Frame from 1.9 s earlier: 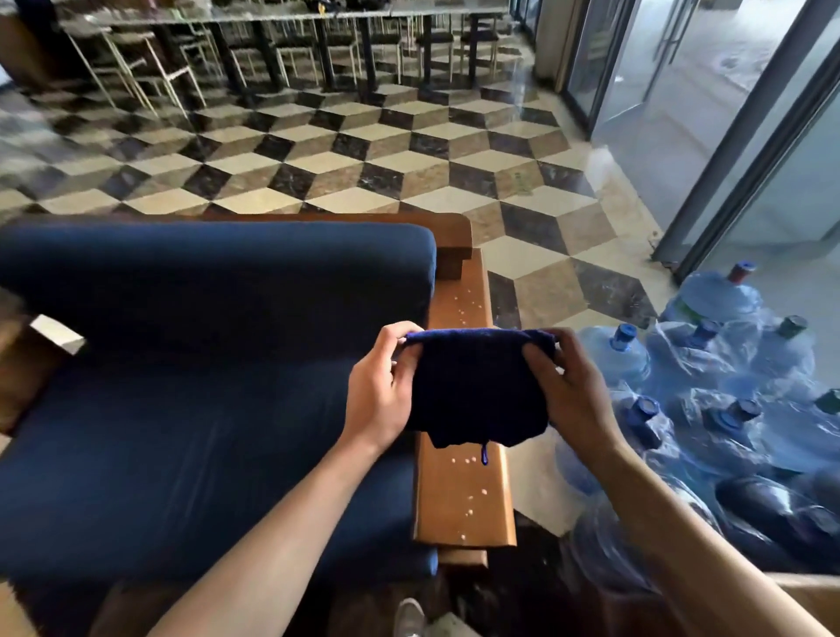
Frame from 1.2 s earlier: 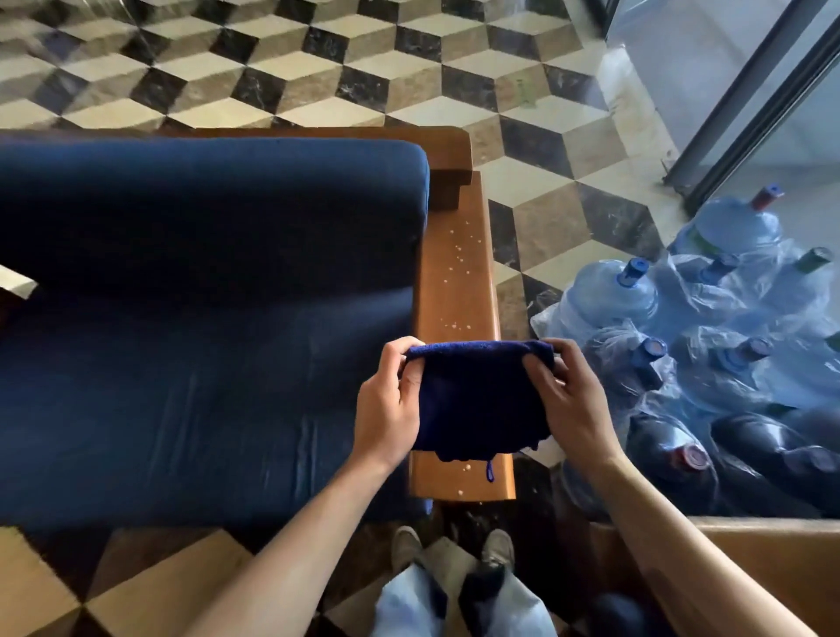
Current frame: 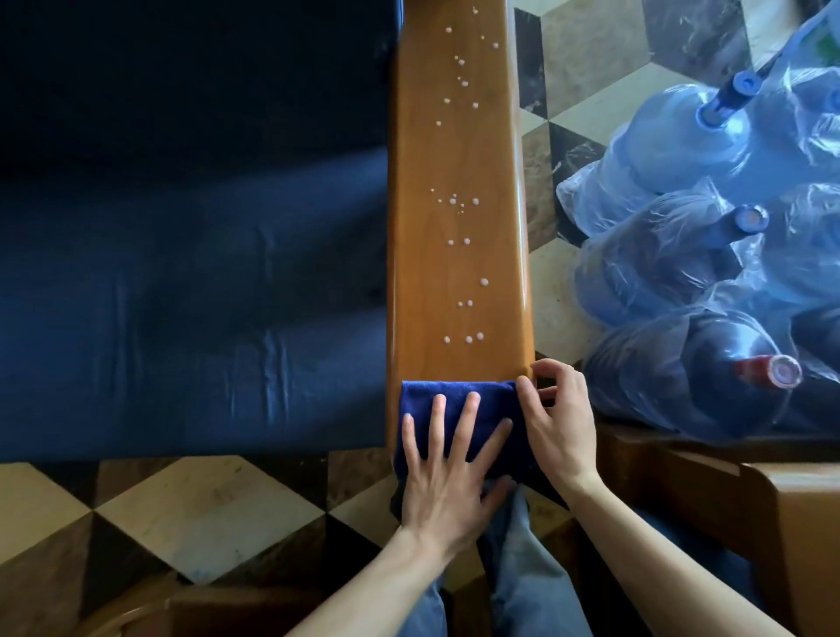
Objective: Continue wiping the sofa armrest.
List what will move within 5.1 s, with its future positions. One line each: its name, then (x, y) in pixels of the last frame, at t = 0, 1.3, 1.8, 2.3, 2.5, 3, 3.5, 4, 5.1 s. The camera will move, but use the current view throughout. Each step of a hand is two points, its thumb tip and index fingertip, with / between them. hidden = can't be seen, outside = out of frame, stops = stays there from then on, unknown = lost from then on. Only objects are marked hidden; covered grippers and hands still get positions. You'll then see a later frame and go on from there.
blue cleaning cloth: (462, 431) (493, 165) (448, 407) (479, 34) (479, 120) (486, 27) (475, 166) outside (539, 336)
left hand: (503, 476)/(498, 415) (504, 172)/(515, 158) (460, 390)/(450, 360) (495, 44)/(497, 14) (480, 138)/(507, 116) (503, 44)/(509, 23) (501, 195)/(508, 152) outside (516, 324)/(532, 297)
right hand: (523, 374)/(532, 364) (491, 323)/(479, 299) (494, 215)/(492, 190) (497, 196)/(501, 174) (493, 198)/(499, 178) (493, 192)/(498, 179) (546, 122)/(540, 132) (522, 92)/(518, 87) (546, 346)/(550, 339)

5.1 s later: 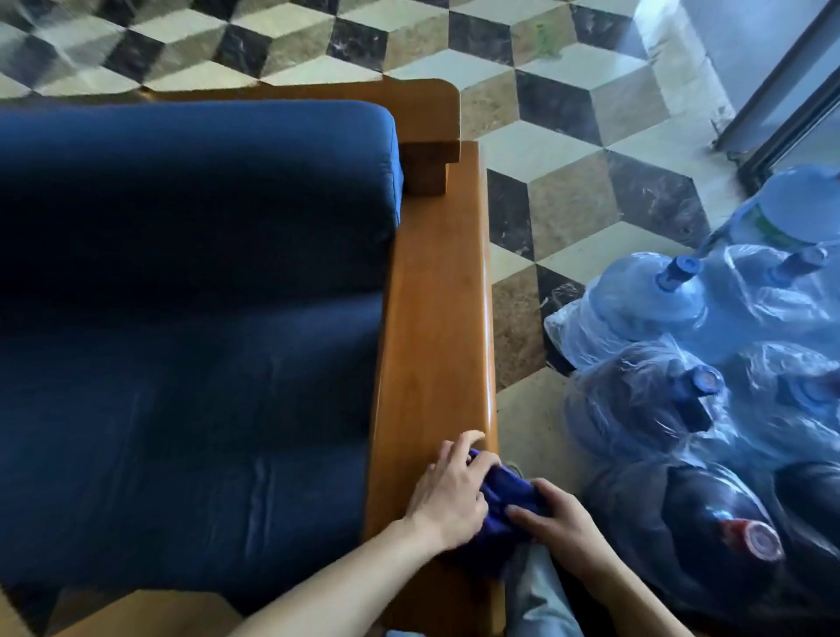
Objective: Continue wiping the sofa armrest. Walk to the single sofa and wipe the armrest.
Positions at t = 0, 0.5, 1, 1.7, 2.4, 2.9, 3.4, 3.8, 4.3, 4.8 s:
blue cleaning cloth: (501, 506) (509, 499) outside outside outside outside outside outside outside outside
left hand: (479, 492)/(496, 464) (460, 488)/(460, 472) (752, 256)/(712, 192) outside outside outside outside outside outside outside
right hand: (508, 516)/(512, 509) (550, 510)/(554, 504) outside outside outside outside outside outside outside outside

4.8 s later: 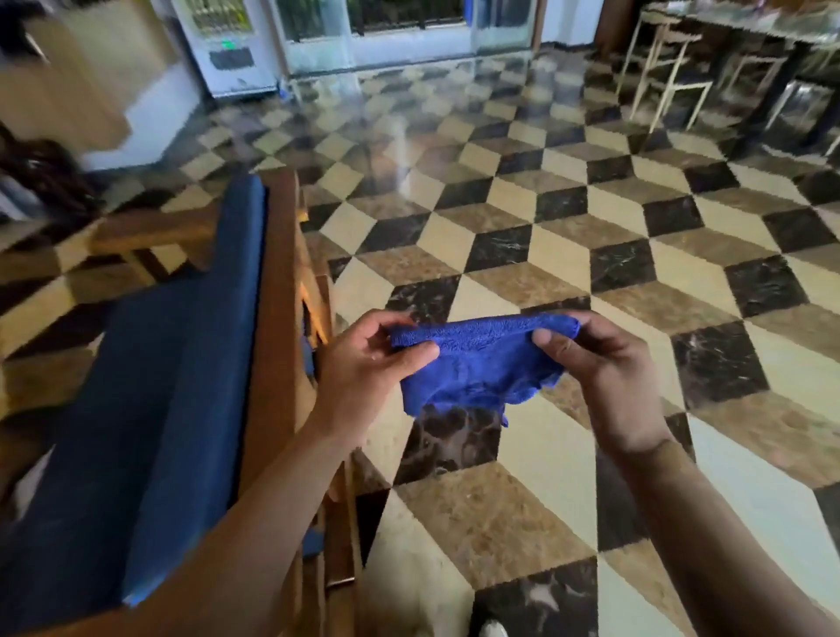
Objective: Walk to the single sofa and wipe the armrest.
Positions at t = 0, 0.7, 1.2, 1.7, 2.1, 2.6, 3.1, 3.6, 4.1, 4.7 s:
blue cleaning cloth: (479, 363) (422, 338) (345, 251) (319, 197) (343, 144) (333, 112) (308, 90) (318, 73) (298, 64) (224, 79)
left hand: (439, 352)/(420, 329) (368, 331)/(358, 317) (305, 252)/(297, 238) (287, 195)/(280, 179) (315, 143)/(312, 131) (311, 110)/(310, 99) (289, 85)/(288, 77) (300, 75)/(298, 67) (281, 67)/(279, 62) (213, 82)/(208, 79)
right hand: (536, 338)/(538, 331) (464, 297)/(458, 289) (384, 231)/(376, 218) (350, 180)/(344, 170) (368, 133)/(361, 116) (353, 110)/(347, 96) (327, 86)/(322, 75) (332, 68)/(328, 59) (307, 58)/(302, 50) (226, 75)/(221, 70)

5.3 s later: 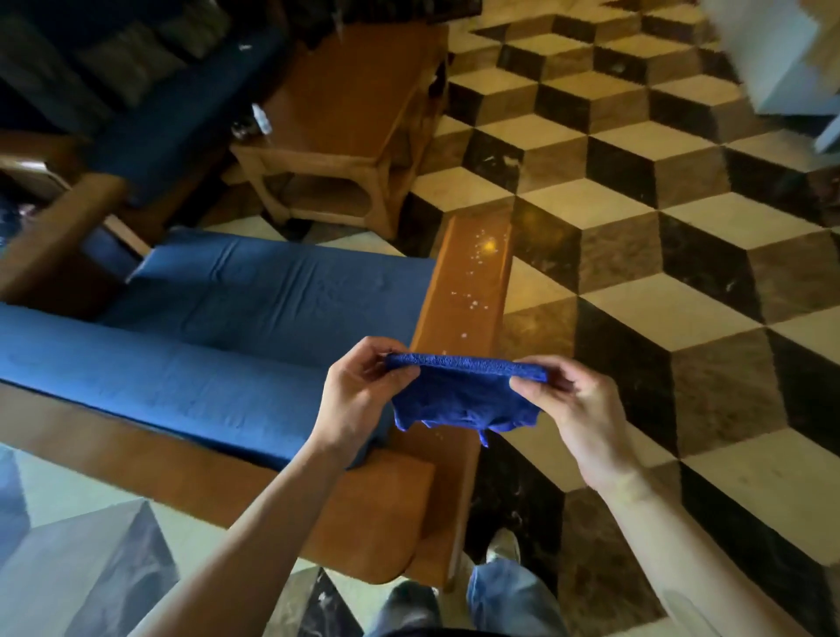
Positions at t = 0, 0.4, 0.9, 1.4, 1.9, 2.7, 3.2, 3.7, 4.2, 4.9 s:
blue cleaning cloth: (465, 391) (463, 417) (455, 430) (443, 419) (444, 327) (448, 377) (447, 310) (470, 224) (487, 268) (485, 334)
left hand: (412, 374)/(408, 362) (415, 411)/(417, 399) (419, 397)/(423, 388) (480, 441)/(483, 403) (470, 329)/(466, 305) (455, 408)/(483, 400) (471, 305)/(470, 284) (494, 221)/(495, 212) (508, 289)/(509, 298) (502, 359)/(494, 360)
right hand: (516, 380)/(517, 363) (494, 421)/(494, 407) (475, 419)/(474, 413) (481, 405)/(487, 398) (498, 395)/(487, 397) (515, 372)/(510, 371) (504, 323)/(502, 330) (500, 319)/(489, 329) (508, 322)/(497, 332) (531, 324)/(519, 330)

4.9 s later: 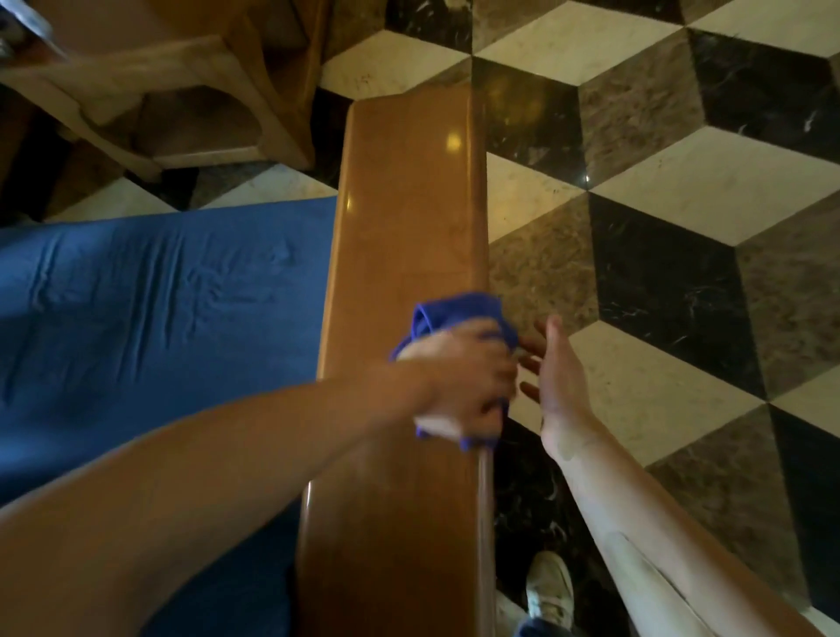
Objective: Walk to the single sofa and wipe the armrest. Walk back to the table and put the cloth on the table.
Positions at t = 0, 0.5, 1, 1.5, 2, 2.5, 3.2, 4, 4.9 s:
blue cleaning cloth: (459, 357) (408, 102) (341, 364) (295, 550) hidden hidden hidden hidden hidden
left hand: (507, 419)/(489, 407) (439, 123)/(430, 121) (339, 339)/(326, 339) (278, 467)/(292, 488) unknown
right hand: (554, 316)/(527, 322) (431, 281)/(485, 254) (434, 290)/(490, 269) (334, 521)/(338, 501) unknown

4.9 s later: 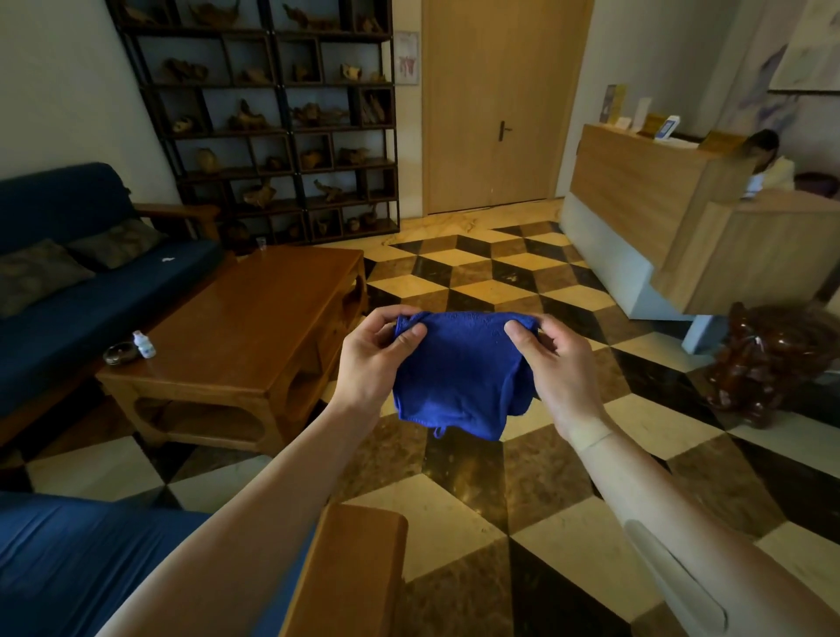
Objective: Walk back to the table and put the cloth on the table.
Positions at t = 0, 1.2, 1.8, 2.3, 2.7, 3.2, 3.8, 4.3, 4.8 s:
blue cleaning cloth: (462, 372) (454, 222) (462, 188) (440, 172) (420, 164) (420, 158) (391, 153) (355, 149) (330, 147)
left hand: (421, 327)/(422, 311) (431, 201)/(433, 197) (441, 174)/(444, 170) (423, 161)/(424, 159) (405, 155)/(406, 153) (406, 155)/(406, 150) (378, 148)/(377, 145) (344, 146)/(344, 142) (320, 145)/(319, 141)
right hand: (514, 321)/(509, 325) (480, 198)/(477, 212) (479, 168)/(477, 180) (455, 157)/(454, 166) (434, 151)/(432, 159) (429, 145)/(426, 147) (398, 141)/(396, 144) (361, 140)/(358, 142) (330, 138)/(327, 139)

